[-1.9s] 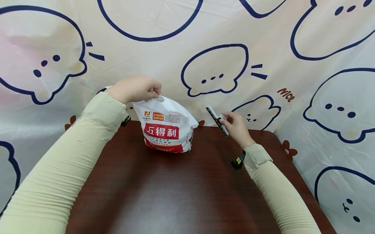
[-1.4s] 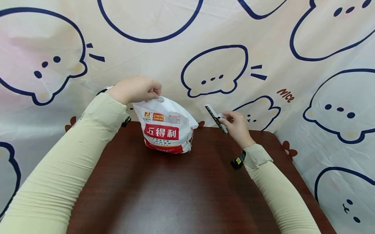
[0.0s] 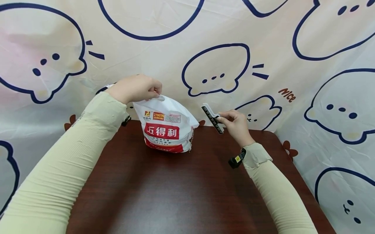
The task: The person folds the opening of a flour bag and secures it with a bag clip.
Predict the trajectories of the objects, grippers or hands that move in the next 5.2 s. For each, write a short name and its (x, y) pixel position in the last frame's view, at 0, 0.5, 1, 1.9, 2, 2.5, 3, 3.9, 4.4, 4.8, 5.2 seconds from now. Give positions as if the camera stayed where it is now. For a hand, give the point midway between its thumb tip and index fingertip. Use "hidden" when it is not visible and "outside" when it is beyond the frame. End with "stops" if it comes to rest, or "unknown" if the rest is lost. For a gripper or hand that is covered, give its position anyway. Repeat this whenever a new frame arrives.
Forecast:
black and white bag clip: (213, 118) (211, 118) (209, 118) (205, 118) (204, 118) (202, 118) (198, 118) (195, 117) (193, 117) (191, 116) (190, 116)
right hand: (214, 117) (212, 116) (210, 115) (207, 116) (206, 116) (204, 115) (202, 116) (198, 115) (195, 114) stops

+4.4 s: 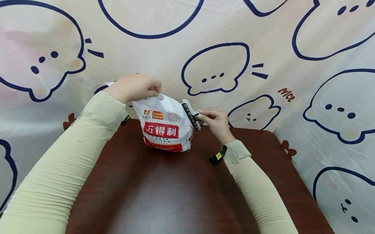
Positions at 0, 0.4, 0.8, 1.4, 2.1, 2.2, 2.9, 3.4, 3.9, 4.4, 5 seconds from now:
right hand: (194, 113) (194, 113) (192, 113) (190, 113) stops

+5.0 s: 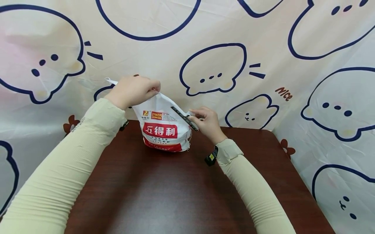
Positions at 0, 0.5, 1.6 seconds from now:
left hand: (153, 94) (152, 94) (144, 97)

